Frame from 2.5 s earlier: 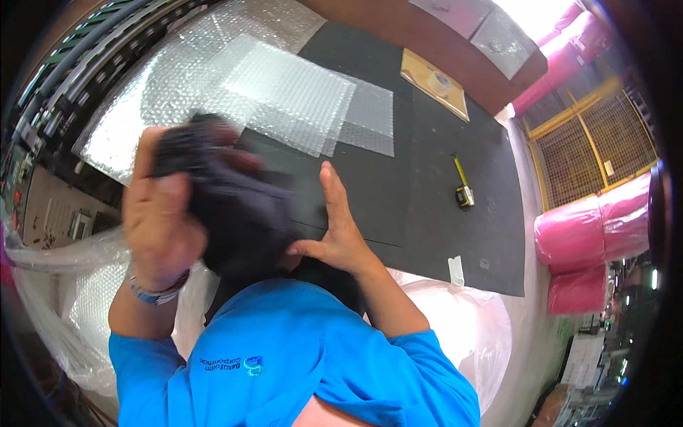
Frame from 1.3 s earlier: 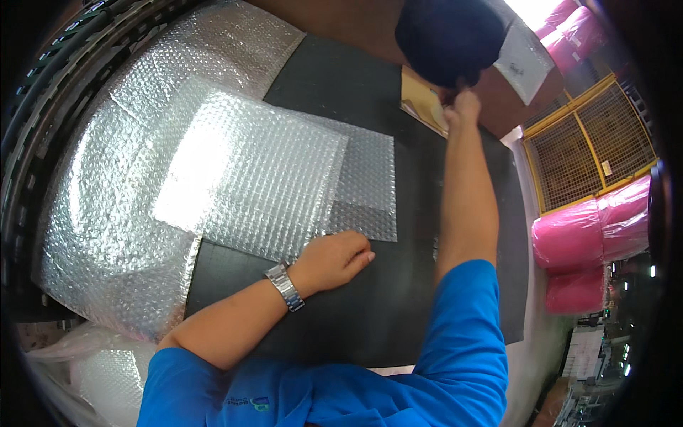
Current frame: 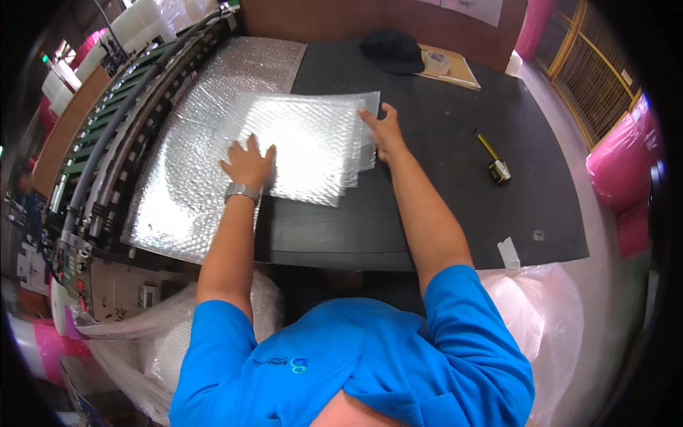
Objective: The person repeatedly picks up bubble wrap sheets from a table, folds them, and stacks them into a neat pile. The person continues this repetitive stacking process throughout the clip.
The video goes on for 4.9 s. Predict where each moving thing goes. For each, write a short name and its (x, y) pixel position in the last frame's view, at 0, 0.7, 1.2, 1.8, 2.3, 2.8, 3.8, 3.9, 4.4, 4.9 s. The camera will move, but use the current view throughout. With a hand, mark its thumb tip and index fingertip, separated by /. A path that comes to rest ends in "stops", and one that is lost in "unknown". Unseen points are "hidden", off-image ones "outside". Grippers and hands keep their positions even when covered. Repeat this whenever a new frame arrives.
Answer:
stack of bubble wrap sheets: (304, 147) (377, 165) (377, 175) (372, 134) (382, 146) (372, 154) (368, 153) (374, 146) (362, 140) (366, 143)
left hand: (273, 148)/(251, 137) (317, 198)/(287, 149) (320, 193)/(301, 145) (337, 182)/(293, 120) (352, 192)/(332, 158) (352, 196)/(340, 166) (349, 192)/(335, 165) (351, 189)/(336, 164) (334, 183)/(323, 158) (341, 190)/(325, 165)
right hand: (358, 112)/(383, 109) (425, 191)/(439, 153) (424, 195)/(441, 155) (419, 153)/(409, 70) (378, 80)/(378, 43) (311, 61)/(336, 71) (332, 45)/(335, 53) outside/(377, 17) (481, 32)/(474, 19) (438, 22)/(434, 35)

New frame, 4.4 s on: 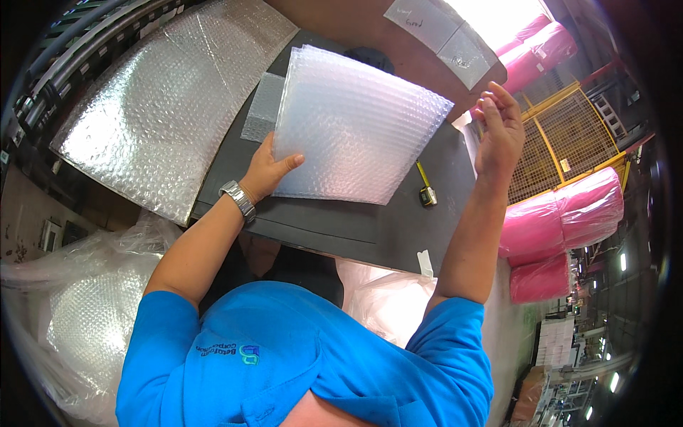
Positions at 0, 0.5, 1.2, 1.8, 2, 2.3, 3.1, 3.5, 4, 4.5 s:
stack of bubble wrap sheets: (352, 128) (355, 131) (353, 131) (347, 128) (325, 108) (311, 68) (326, 62) (332, 70) (338, 65) (350, 130)
left hand: (303, 157)/(292, 132) (307, 165)/(292, 138) (307, 166)/(293, 140) (305, 162)/(291, 136) (287, 132)/(281, 120) (271, 82)/(286, 89) (274, 82)/(297, 89) (280, 98)/(303, 99) (296, 106)/(319, 107) (307, 143)/(325, 151)
right hand: (489, 97)/(487, 87) (454, 72)/(444, 79) (392, 49)/(389, 46) (443, 65)/(424, 75) (424, 164)/(414, 167) (333, 210)/(334, 209) (331, 214)/(331, 212) (331, 213)/(331, 212) (331, 214)/(332, 213) (433, 182)/(430, 172)

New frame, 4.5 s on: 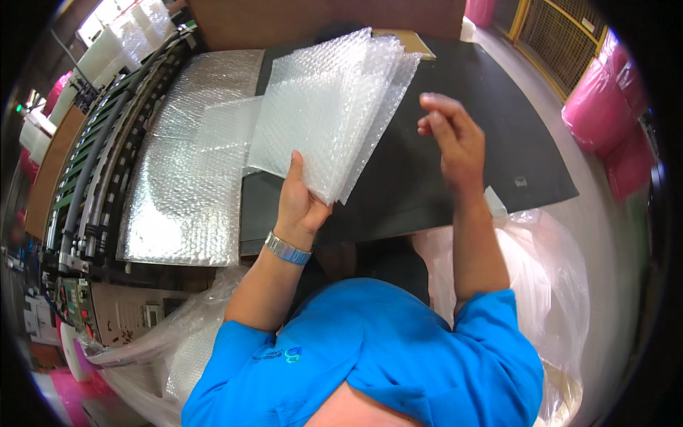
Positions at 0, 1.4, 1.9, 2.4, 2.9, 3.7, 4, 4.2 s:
stack of bubble wrap sheets: (329, 115) (338, 133) (386, 133) (502, 322) hidden hidden hidden hidden
stack of bubble wrap sheets: (229, 133) (229, 133) (229, 133) (229, 133) (229, 133) (229, 133) (266, 132) (276, 129)
left hand: (294, 152)/(322, 147) (301, 155)/(318, 156) (355, 193)/(352, 167) (347, 207)/(348, 189) (319, 203)/(318, 193) (278, 207)/(258, 184) (274, 202)/(246, 182) (278, 184)/(249, 170)
right hand: (427, 117)/(420, 109) (401, 151)/(389, 137) (436, 184)/(431, 159) (535, 337)/(539, 342) (491, 168)/(494, 159) (325, 115)/(345, 113) (314, 131)/(344, 115) (334, 129)/(349, 109)

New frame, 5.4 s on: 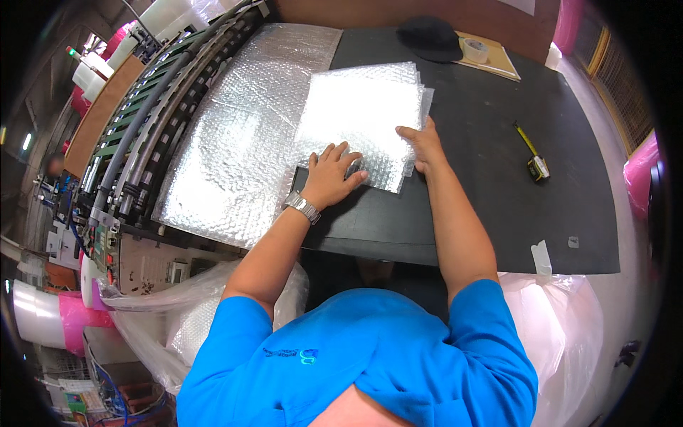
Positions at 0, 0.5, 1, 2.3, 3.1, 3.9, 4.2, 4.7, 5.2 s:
stack of bubble wrap sheets: (361, 123) (359, 120) (389, 143) (393, 134) (386, 145) (393, 132) stops
left hand: (359, 173)/(351, 150) (317, 174)/(268, 115) (351, 187)/(320, 136) (352, 181)/(334, 148) (353, 180)/(334, 147) (350, 193)/(332, 150) (357, 192)/(336, 152) (351, 180)/(342, 153) (352, 178)/(339, 151)
right hand: (398, 127)/(416, 113) (445, 124)/(425, 42) (448, 125)/(458, 52) (444, 17)/(438, 35) (360, 78)/(367, 67) (473, 138)/(485, 125) (461, 135)/(473, 120) (479, 148)/(474, 150) (470, 165)/(468, 168)

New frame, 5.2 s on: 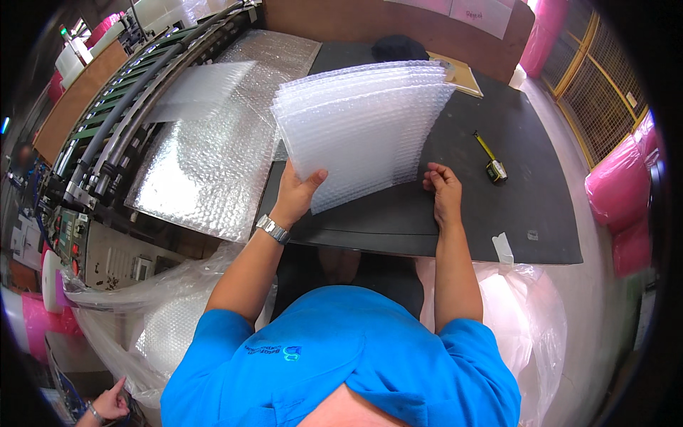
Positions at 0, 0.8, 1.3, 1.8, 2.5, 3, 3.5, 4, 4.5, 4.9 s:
stack of bubble wrap sheets: (361, 133) (354, 144) (351, 140) (354, 140) (269, 94) (290, 101) (306, 128) (424, 170) (482, 362) hidden
left hand: (327, 171)/(315, 148) (322, 182)/(309, 159) (321, 181)/(309, 156) (319, 178)/(305, 154) (239, 136)/(261, 127) (251, 141)/(276, 131) (268, 164)/(297, 157) (343, 238)/(346, 197) (337, 219)/(341, 199) (332, 219)/(334, 200)
right hand: (432, 167)/(430, 170) (393, 66)/(397, 70) (393, 43)/(393, 52) (400, 43)/(399, 42) (388, 179)/(389, 185) (369, 145)/(365, 156) (423, 92)/(419, 108) (489, 211)/(484, 193) (501, 393)/(502, 404) (502, 295)/(517, 290)

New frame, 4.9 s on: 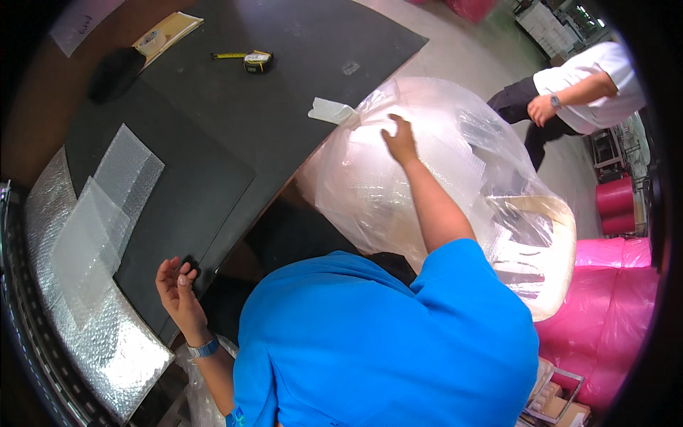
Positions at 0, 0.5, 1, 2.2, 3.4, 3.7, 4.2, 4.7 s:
left hand: (180, 276)/(166, 259) (185, 276)/(171, 259) (191, 271)/(183, 257) outside outside outside outside (79, 279)/(67, 282)
right hand: (383, 134)/(392, 117) (359, 111)/(361, 96) (228, 180)/(218, 167) (236, 179)/(227, 164) (235, 177)/(226, 163) (235, 177)/(226, 162) (237, 169)/(228, 156) (158, 134)/(166, 119)

